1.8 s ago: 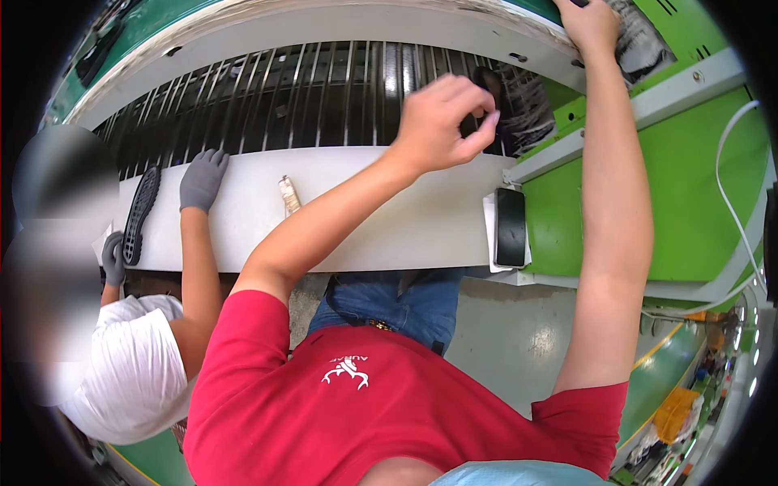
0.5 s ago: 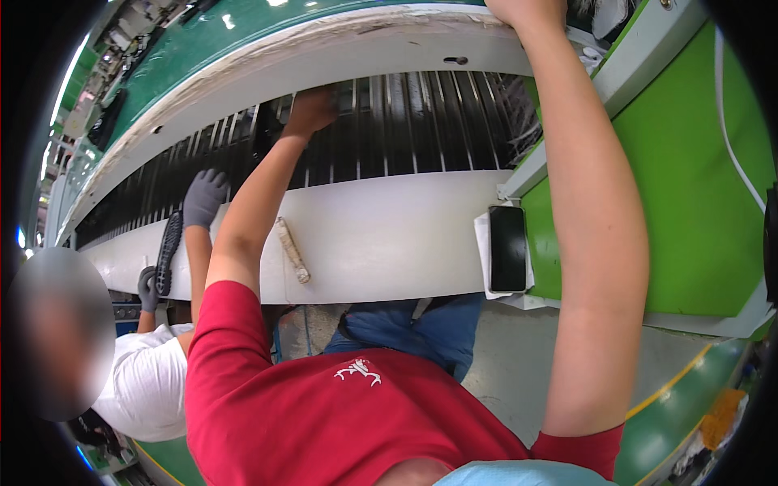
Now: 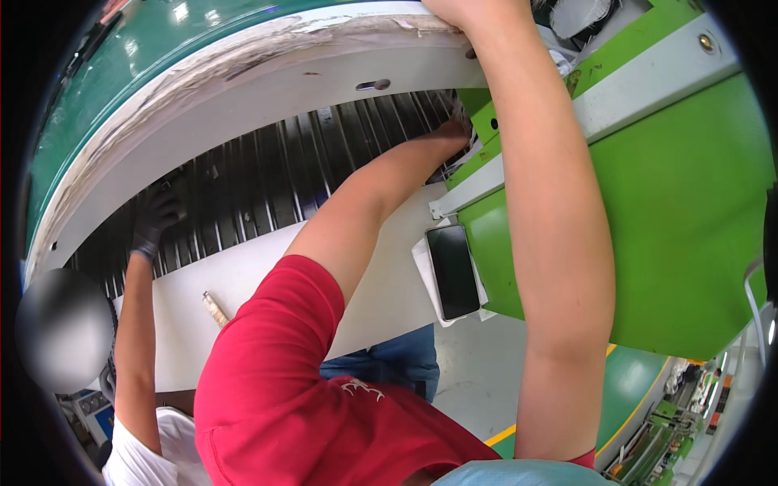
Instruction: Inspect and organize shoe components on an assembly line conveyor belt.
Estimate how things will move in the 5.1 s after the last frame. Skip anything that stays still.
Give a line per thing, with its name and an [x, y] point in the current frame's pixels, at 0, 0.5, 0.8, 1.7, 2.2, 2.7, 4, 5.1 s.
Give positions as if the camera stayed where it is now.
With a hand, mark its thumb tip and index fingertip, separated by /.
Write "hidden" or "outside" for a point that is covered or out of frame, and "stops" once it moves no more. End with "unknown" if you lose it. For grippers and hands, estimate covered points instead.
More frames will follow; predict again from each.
black patent shoe upper on green last: hidden [442, 104] [341, 159] [275, 277] [393, 245] [395, 245] [363, 361] [396, 243]
black rubber sole: hidden hidden outside [337, 191] [318, 253] [280, 264] [303, 334] [311, 257]
left hand: [485, 128]/[485, 113] [454, 116]/[451, 105] [303, 160]/[311, 160] [262, 355]/[229, 324] [331, 193]/[323, 182] [281, 256]/[263, 233] [292, 283]/[275, 248] [241, 170]/[296, 172]
right hand: outside outside outside [312, 324]/[327, 240] [392, 267]/[420, 221] [395, 265]/[419, 226] [317, 287]/[340, 250] [389, 272]/[419, 223]

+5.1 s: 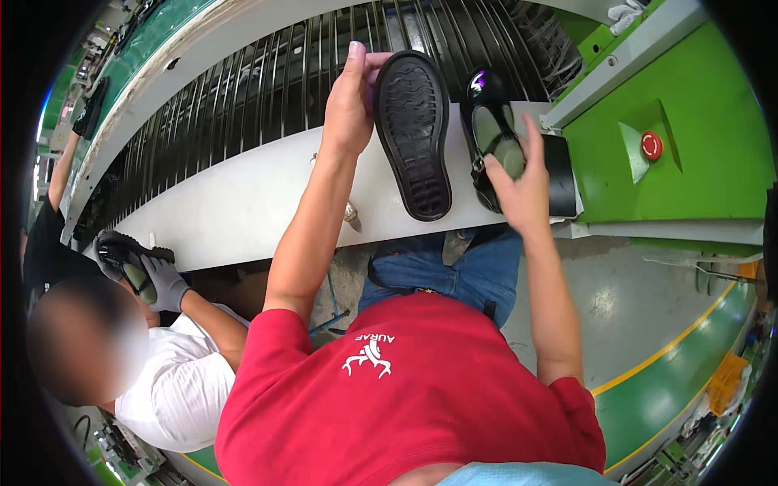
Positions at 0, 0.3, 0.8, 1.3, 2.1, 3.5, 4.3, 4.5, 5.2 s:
black patent shoe upper on green last: [491, 136] [511, 147] [470, 192] [436, 204] [433, 204] [434, 215] [510, 193] [516, 195] [524, 198]
black rubber sole: [413, 134] [417, 136] [398, 145] [401, 126] [407, 124] [407, 135] [482, 135] [494, 137] [498, 137]
left hand: [354, 46]/[402, 58] [333, 52]/[405, 56] [390, 110]/[389, 75] [451, 176]/[413, 93] [447, 166]/[407, 93] [443, 181]/[408, 105] [468, 204]/[459, 127] [464, 199]/[463, 136] [463, 193]/[465, 151]
right hand: [486, 159]/[513, 119] [488, 208]/[530, 171] [450, 273]/[494, 214] [438, 284]/[474, 219] [436, 281]/[471, 217] [436, 286]/[469, 220] [478, 264]/[506, 212] [487, 269]/[507, 224] [510, 264]/[513, 210]

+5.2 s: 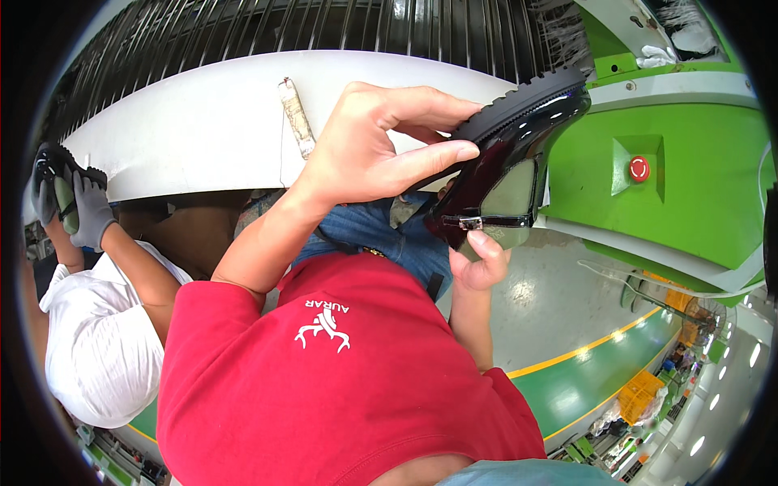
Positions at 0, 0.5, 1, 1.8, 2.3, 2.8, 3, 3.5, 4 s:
black patent shoe upper on green last: [508, 176] [501, 159] [381, 163] [377, 221] [411, 211] [398, 182] [418, 159] [466, 160] [494, 159]
black rubber sole: [504, 109] [486, 94] [417, 104] [408, 136] [443, 157] [441, 118] [453, 103] hidden hidden
left hand: [465, 154]/[480, 111] [452, 128]/[460, 104] [352, 77]/[357, 51] [319, 97]/[374, 104] [408, 121]/[415, 99] [378, 51]/[401, 64] [410, 49]/[399, 42] [497, 97]/[496, 39] [453, 173]/[464, 44]
right hand: [475, 238]/[487, 184] [468, 224]/[484, 180] [381, 239]/[437, 179] [422, 167]/[423, 146] [450, 126]/[438, 107] [449, 217]/[480, 151] [391, 246]/[456, 212] [442, 242]/[511, 208] [501, 179]/[522, 130]

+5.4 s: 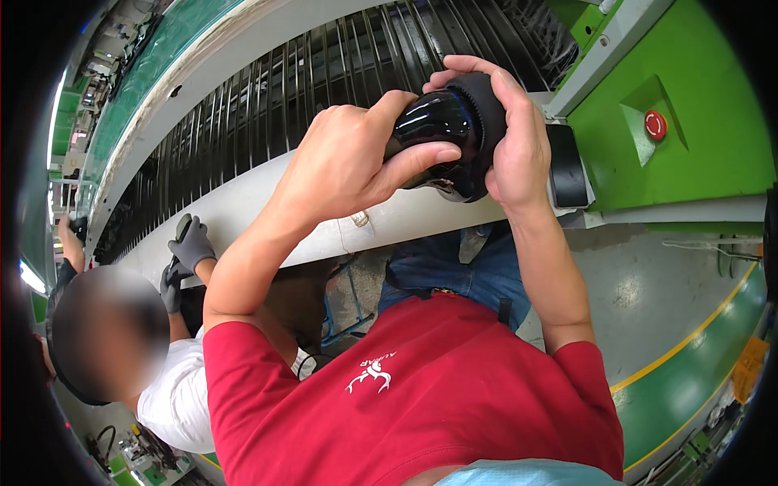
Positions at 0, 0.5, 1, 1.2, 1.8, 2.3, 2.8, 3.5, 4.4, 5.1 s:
black patent shoe upper on green last: [435, 136] [461, 145] [472, 245] [472, 265] [454, 141] [457, 136] [476, 146] [406, 150] [438, 160] [472, 164]
black rubber sole: [486, 122] [503, 127] [518, 233] [514, 247] [506, 118] [491, 114] [513, 135] [422, 181] [446, 179] [483, 186]
left hand: [448, 159]/[410, 104] [468, 173]/[431, 116] [468, 279]/[454, 200] [465, 294]/[462, 221] [466, 151]/[430, 102] [469, 142]/[431, 98] [495, 180]/[451, 130] [382, 164]/[374, 122] [432, 192]/[393, 119] [467, 187]/[462, 144]
right hand: [506, 77]/[447, 64] [520, 92]/[467, 78] [536, 234]/[490, 200] [606, 204]/[499, 184] [525, 26]/[449, 36] [487, 60]/[448, 68] [513, 94]/[494, 100] [471, 180]/[463, 136] [460, 185]/[466, 138] [475, 196]/[481, 152]

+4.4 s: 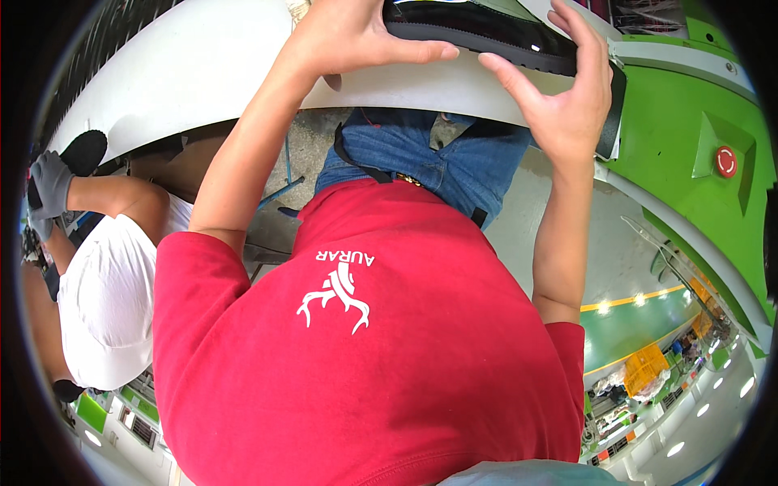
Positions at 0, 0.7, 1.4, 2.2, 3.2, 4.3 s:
black patent shoe upper on green last: [480, 18] [521, 46] [544, 27] [490, 16] [489, 23] [493, 29]
black rubber sole: [480, 46] [522, 77] outside [466, 41] [459, 46] [460, 52]
left hand: [451, 55]/outside [498, 69]/[520, 17] [499, 26]/outside [442, 40]/outside [436, 50]/outside [447, 56]/outside
right hand: [495, 62]/[541, 14] [506, 85]/[542, 40] [475, 118]/[572, 23] [483, 84]/[564, 23] [486, 81]/[566, 27] [463, 73]/[553, 16]

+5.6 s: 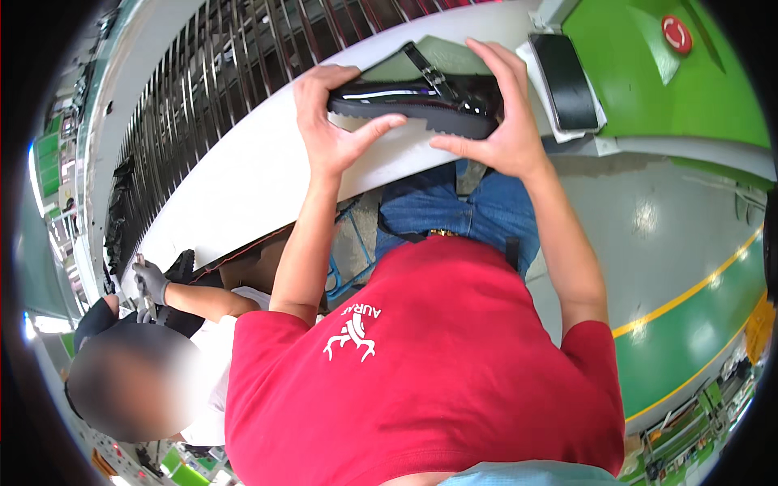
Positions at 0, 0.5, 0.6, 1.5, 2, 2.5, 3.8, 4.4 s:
black patent shoe upper on green last: [419, 83] [411, 82] [414, 60] hidden hidden hidden hidden hidden
black rubber sole: [413, 113] [402, 111] [398, 92] hidden hidden hidden hidden hidden
left hand: [398, 113]/[352, 74] [346, 112]/[323, 74] [291, 107]/[293, 75] [499, 126]/[490, 115] [502, 122]/[492, 116] [514, 120]/[501, 118] [507, 114]/[495, 108] outside
right hand: [437, 134]/[470, 36] [452, 108]/[496, 41] [460, 91]/[522, 14] unknown

